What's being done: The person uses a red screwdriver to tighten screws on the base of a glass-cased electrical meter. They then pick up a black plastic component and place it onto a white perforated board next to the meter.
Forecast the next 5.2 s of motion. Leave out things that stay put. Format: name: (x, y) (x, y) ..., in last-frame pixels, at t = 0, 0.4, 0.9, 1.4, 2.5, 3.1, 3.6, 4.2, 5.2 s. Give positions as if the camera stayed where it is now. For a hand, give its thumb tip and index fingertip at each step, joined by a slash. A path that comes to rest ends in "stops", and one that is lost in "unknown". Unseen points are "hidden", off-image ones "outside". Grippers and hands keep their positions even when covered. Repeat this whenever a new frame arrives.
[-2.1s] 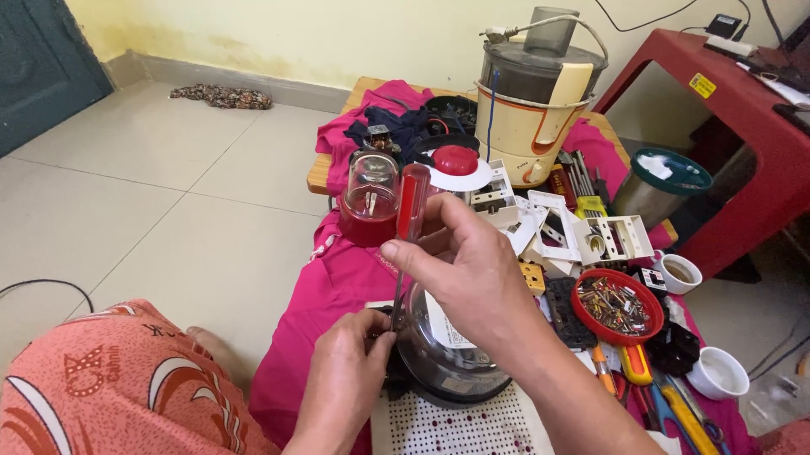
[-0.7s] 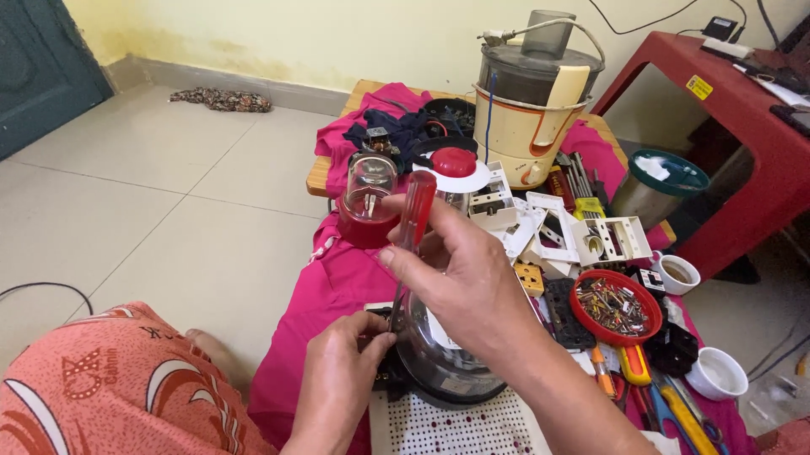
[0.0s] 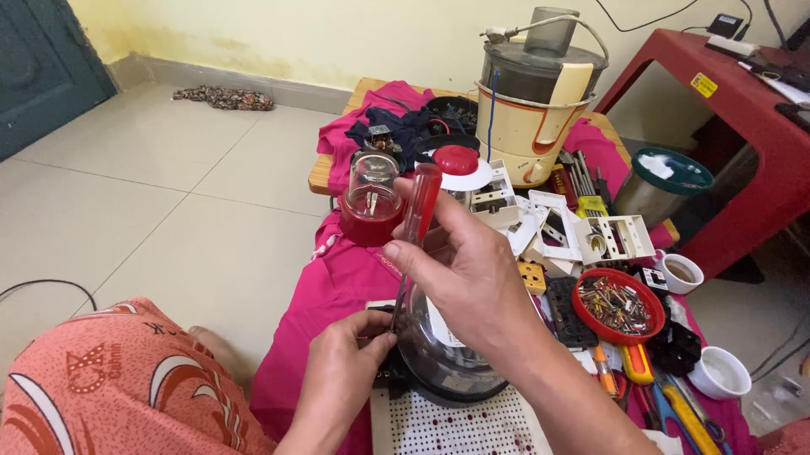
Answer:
red-handled screwdriver: (414, 230) (451, 209) (520, 218) (615, 220) (617, 228) (612, 221) (584, 231) (592, 232) (577, 232)
left hand: (389, 344)/(395, 327) (390, 345)/(393, 329) (387, 346)/(393, 337) (385, 342)/(391, 336) (403, 276)/(409, 273) (416, 263)/(420, 263) (553, 293)/(547, 255) (560, 285)/(554, 279) (554, 283)/(556, 277)
right hand: (394, 256)/(395, 187) (428, 230)/(441, 159) (498, 235)/(506, 180) (606, 227)/(609, 197) (603, 245)/(620, 202) (600, 237)/(612, 188) (565, 247)/(575, 206) (583, 250)/(563, 215) (574, 254)/(557, 209)

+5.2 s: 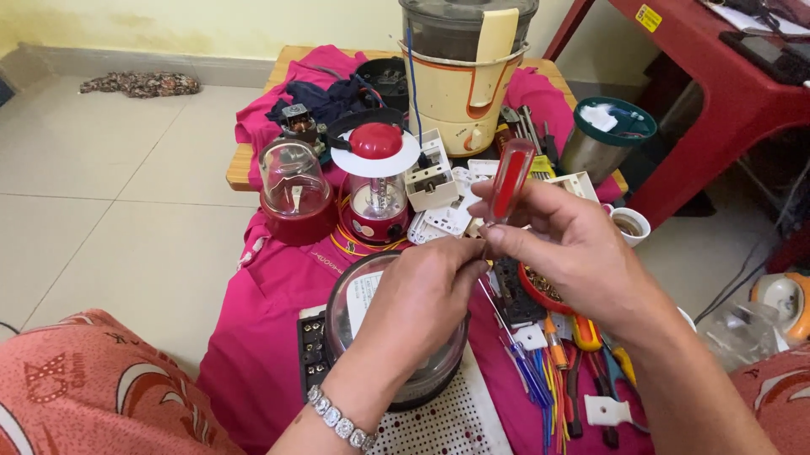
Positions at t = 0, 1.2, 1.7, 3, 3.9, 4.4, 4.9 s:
left hand: (478, 272)/(483, 263) (480, 273)/(485, 262) (477, 278)/(478, 268) (475, 276)/(477, 263) (480, 279)/(467, 279) (485, 309)/(463, 271) (472, 306)/(452, 298)
right hand: (496, 238)/(478, 187) (493, 234)/(492, 199) (474, 229)/(495, 216) (474, 244)/(472, 208) (486, 231)/(460, 172) (487, 231)/(472, 169) (498, 228)/(481, 166)

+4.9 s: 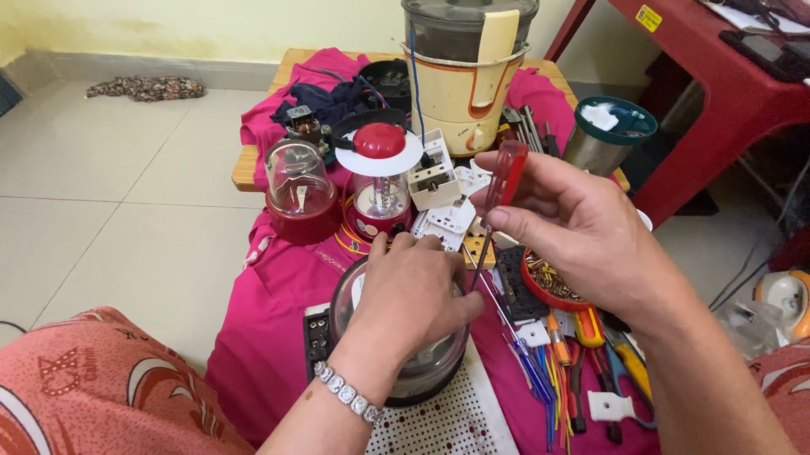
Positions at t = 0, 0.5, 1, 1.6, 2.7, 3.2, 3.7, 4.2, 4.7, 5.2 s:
red-handled screwdriver: (497, 202) (499, 201) (498, 207) (499, 204) (544, 148) (400, 197) (335, 230) (333, 230) (298, 249) (270, 253)
left hand: (474, 299)/(455, 292) (484, 295)/(483, 269) (478, 270)/(485, 264) (480, 268)/(491, 264) (310, 323)/(316, 343) (322, 332)/(328, 346) (323, 338)/(328, 339) (320, 337)/(328, 344) (307, 347)/(314, 336) (311, 351)/(320, 332)
right hand: (499, 220)/(481, 160) (495, 224)/(495, 190) (510, 229)/(495, 191) (484, 224)/(497, 201) (544, 142)/(547, 118) (379, 217)/(379, 169) (319, 256)/(312, 204) (315, 256)/(310, 201) (269, 282)/(267, 214) (232, 281)/(261, 259)

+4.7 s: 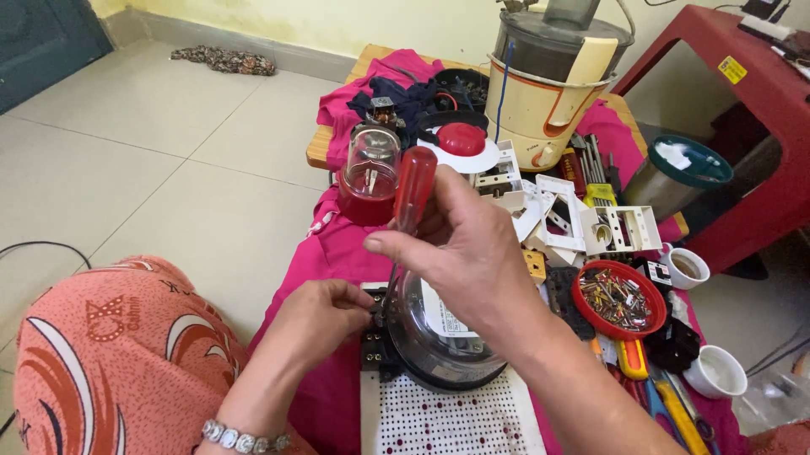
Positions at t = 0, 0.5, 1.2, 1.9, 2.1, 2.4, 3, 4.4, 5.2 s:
red-handled screwdriver: (406, 221) (378, 221) (362, 223) (390, 224) (386, 232) (389, 225) (622, 166) (669, 213) (597, 228)
left hand: (363, 321)/(369, 313) (371, 324)/(380, 309) (375, 324)/(377, 316) (373, 326)/(379, 311) (372, 327)/(375, 320) (372, 329)/(379, 311) (372, 326)/(371, 319) (516, 323)/(523, 315) (513, 324)/(519, 312)
right hand: (376, 247)/(384, 184) (343, 239)/(368, 225) (360, 245)/(357, 242) (360, 252)/(368, 216) (380, 256)/(350, 217) (355, 249)/(373, 222) (614, 170)/(601, 155) (653, 220)/(657, 185) (586, 244)/(580, 211)

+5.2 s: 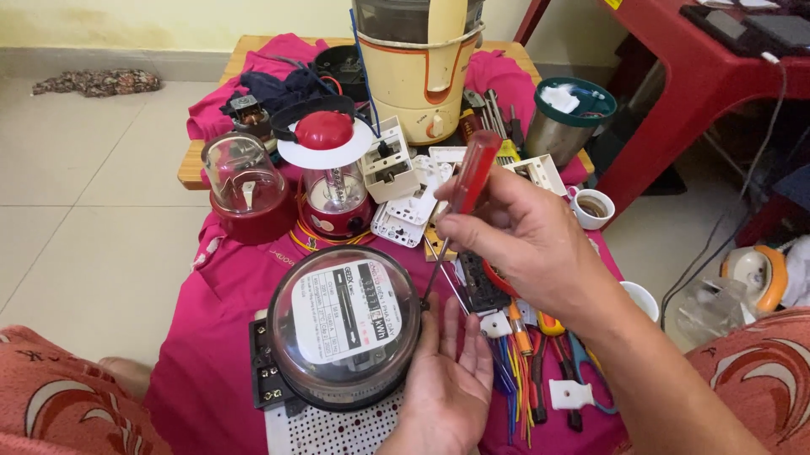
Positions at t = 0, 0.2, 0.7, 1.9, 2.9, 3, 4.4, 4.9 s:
red-handled screwdriver: (461, 206) (450, 203) (452, 204) (464, 201) (447, 210) (453, 216) (435, 205) (431, 199)
left hand: (428, 314)/(437, 298) (427, 313)/(438, 296) (428, 301)/(452, 288) (490, 265)/(452, 206) (442, 255)/(437, 263) (445, 259)/(444, 259) (438, 269)/(442, 252) (441, 272)/(444, 266)
right hand: (450, 226)/(442, 190) (431, 220)/(443, 205) (426, 226)/(449, 211) (443, 218)/(440, 212) (434, 232)/(440, 209) (448, 240)/(419, 189) (385, 152)/(356, 179) (371, 203)/(346, 166)

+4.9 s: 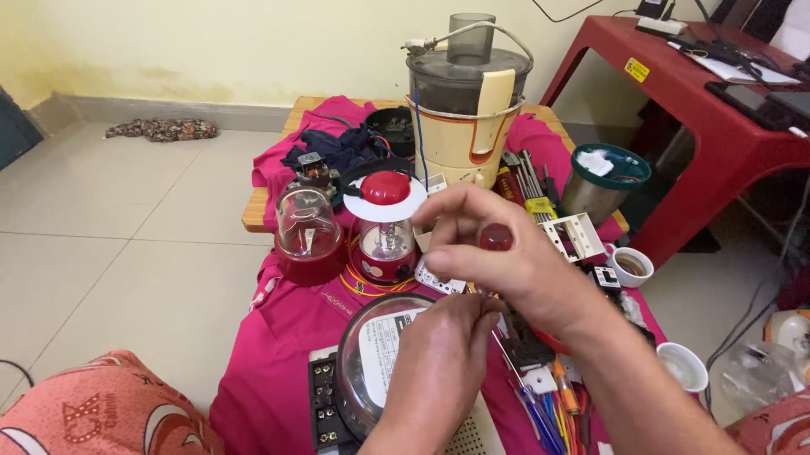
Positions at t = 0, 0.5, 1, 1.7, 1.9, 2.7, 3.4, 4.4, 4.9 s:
red-handled screwdriver: (491, 262) (489, 245) (603, 259) (589, 286) (589, 286) (625, 261) (364, 289) (334, 293) (310, 291)
left hand: (489, 324)/(491, 317) (483, 325)/(480, 329) (470, 324)/(471, 315) (483, 335)/(469, 331) (483, 338)/(466, 334) (504, 346)/(498, 334) (306, 411)/(323, 379) (320, 408)/(327, 391) (321, 406)/(325, 387)
right hand: (441, 263)/(417, 229) (444, 195)/(441, 237) (602, 195)/(592, 205) (585, 228)/(572, 234) (589, 227)/(572, 235) (713, 224)/(656, 233) (347, 228)/(350, 241) (303, 232)/(320, 241) (269, 268)/(278, 283)

